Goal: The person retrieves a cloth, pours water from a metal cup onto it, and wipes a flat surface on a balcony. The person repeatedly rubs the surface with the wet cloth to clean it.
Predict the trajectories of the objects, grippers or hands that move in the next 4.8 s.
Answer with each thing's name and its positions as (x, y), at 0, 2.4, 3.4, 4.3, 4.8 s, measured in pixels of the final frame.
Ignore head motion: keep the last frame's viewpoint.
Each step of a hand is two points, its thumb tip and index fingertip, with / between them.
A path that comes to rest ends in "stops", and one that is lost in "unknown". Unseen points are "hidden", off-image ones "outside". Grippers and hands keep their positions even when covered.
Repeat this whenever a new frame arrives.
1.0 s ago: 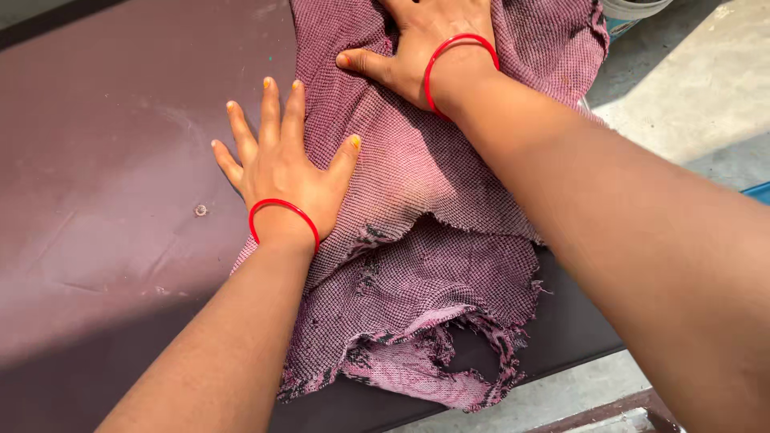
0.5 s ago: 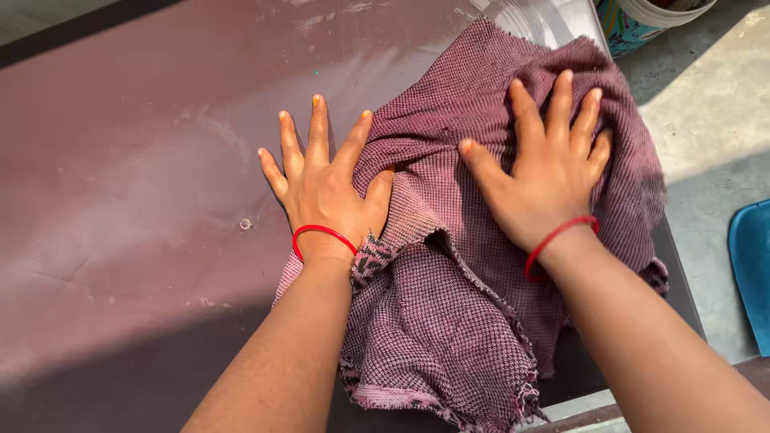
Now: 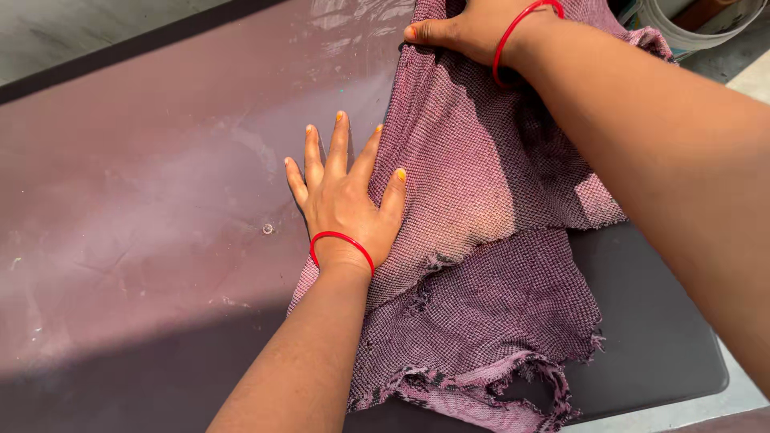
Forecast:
pink and purple checked cloth: (469, 204) (470, 300) (446, 353) outside (355, 366)
left hand: (400, 174)/(379, 130) (513, 306)/(443, 204) (484, 378)/(434, 294) outside (370, 401)/(291, 366)
right hand: (407, 39)/outside (549, 210)/(624, 187) (522, 291)/(591, 270) outside (411, 333)/(436, 308)

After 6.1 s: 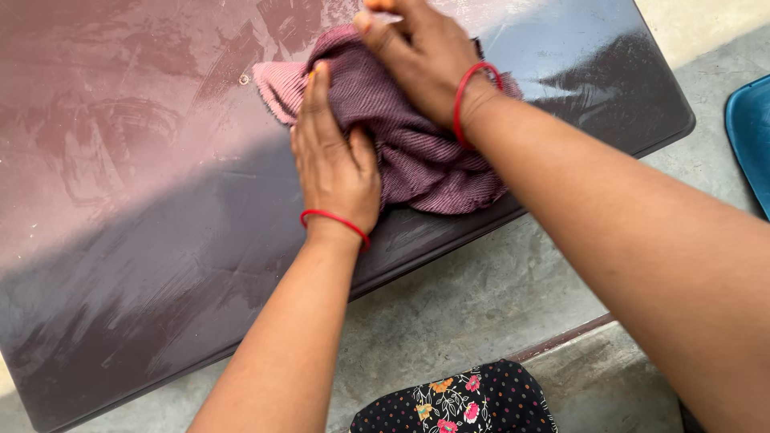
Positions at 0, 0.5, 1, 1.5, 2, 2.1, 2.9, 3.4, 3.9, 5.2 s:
pink and purple checked cloth: (391, 120) (354, 147) (430, 37) (324, 139) (483, 116) (467, 149) (393, 189) (342, 216) (543, 152) (529, 64)
left hand: (357, 129)/(316, 65) (253, 143)/(260, 115) (271, 156)/(239, 114) (264, 159)/(240, 113) (254, 157)/(220, 121) (254, 155)/(213, 121) (260, 147)/(228, 109) (279, 141)/(254, 104) (281, 156)/(261, 116) (495, 135)/(467, 89)
right hand: (364, 21)/outside (330, 217)/(299, 102) (388, 22)/outside (311, 201)/(321, 91) (437, 87)/(499, 53) (429, 163)/(509, 102) unknown

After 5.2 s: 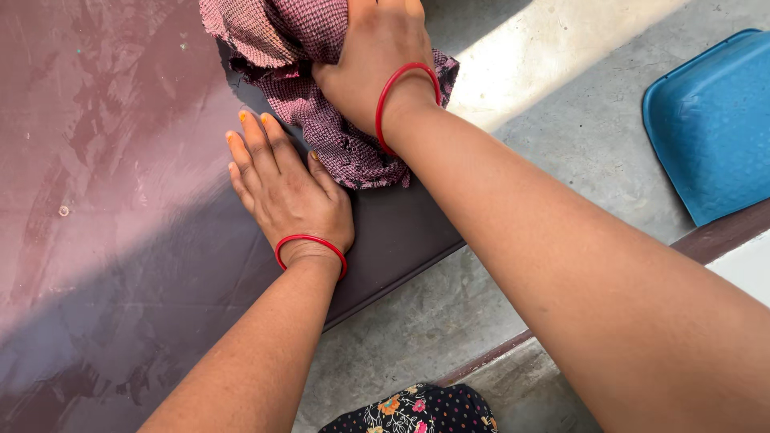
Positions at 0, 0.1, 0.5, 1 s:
pink and purple checked cloth: (331, 72) (345, 84) (365, 114) (239, 15)
left hand: (313, 156)/(263, 117) (313, 157)/(260, 117) (318, 169)/(270, 127) (299, 156)/(244, 111)
right hand: (318, 59)/outside (338, 98)/(367, 11) (352, 158)/(393, 45) (226, 24)/outside

